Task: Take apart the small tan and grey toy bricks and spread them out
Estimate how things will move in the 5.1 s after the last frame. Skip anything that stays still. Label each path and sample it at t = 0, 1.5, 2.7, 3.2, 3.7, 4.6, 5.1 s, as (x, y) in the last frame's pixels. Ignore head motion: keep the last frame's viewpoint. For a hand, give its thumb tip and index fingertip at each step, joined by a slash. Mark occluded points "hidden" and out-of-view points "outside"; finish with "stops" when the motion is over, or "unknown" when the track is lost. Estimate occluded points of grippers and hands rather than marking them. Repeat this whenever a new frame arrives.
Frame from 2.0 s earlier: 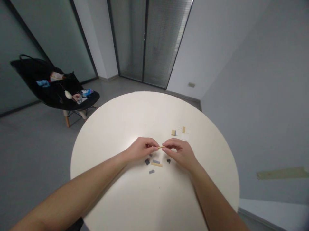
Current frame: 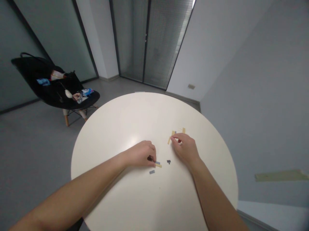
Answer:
long tan brick strip: (157, 166) (160, 147) (171, 143) stops
long grey brick strip: (158, 162) (158, 162) (158, 162) (158, 159) (159, 159) (165, 146) (173, 150)
left hand: (156, 166)/(155, 165) (156, 147)/(159, 149) (154, 148)/(156, 149) (156, 162)/(156, 160) (157, 160)/(157, 162) (157, 152)/(157, 153) (155, 151)/(155, 152)
right hand: (173, 138)/(171, 138) (163, 147)/(163, 147) (172, 146)/(171, 146) (172, 144)/(170, 143) (168, 147)/(166, 147) (168, 146)/(168, 147) (174, 146)/(172, 147)

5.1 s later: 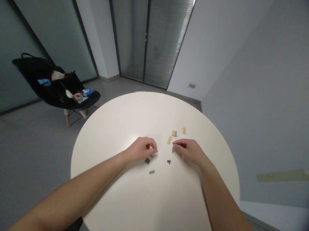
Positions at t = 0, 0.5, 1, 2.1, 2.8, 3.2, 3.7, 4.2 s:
left hand: (156, 150)/(155, 152) (154, 147)/(154, 148) (153, 146)/(153, 147) (152, 147)/(152, 149) (152, 147)/(152, 149) (152, 147)/(152, 149) (152, 147)/(152, 149) (148, 138)/(148, 139)
right hand: (175, 145)/(172, 146) (173, 149)/(171, 150) (172, 149)/(171, 150) (179, 151)/(174, 152) (177, 152)/(173, 151) (177, 151)/(172, 149) (176, 151)/(173, 151) (176, 153)/(174, 154)

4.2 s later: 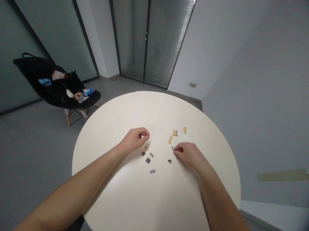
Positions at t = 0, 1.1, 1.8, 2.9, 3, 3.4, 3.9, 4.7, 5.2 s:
small tan brick: (148, 151) (148, 150) (157, 143) (178, 149) (177, 150) (174, 151) stops
left hand: (148, 137)/(149, 138) (145, 149)/(148, 151) (158, 145)/(154, 143) (155, 147)/(153, 147) (154, 148)/(153, 148) (151, 151)/(151, 151) (148, 146)/(149, 148) (149, 147)/(148, 149) (146, 149)/(146, 150)
right hand: (176, 152)/(174, 152) (180, 140)/(180, 145) (162, 147)/(159, 144) (178, 150)/(177, 149) (178, 152)/(178, 153) (175, 153)/(176, 154) (175, 153)/(175, 153) (175, 154)/(176, 155) (177, 152)/(175, 153)

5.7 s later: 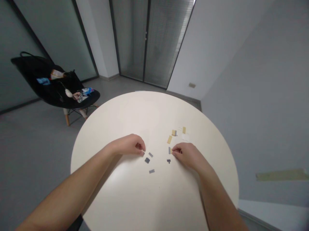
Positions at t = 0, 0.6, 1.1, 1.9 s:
right hand: (174, 152)/(173, 154) (171, 161)/(171, 162) (170, 163)/(169, 163) (172, 164)/(168, 166)

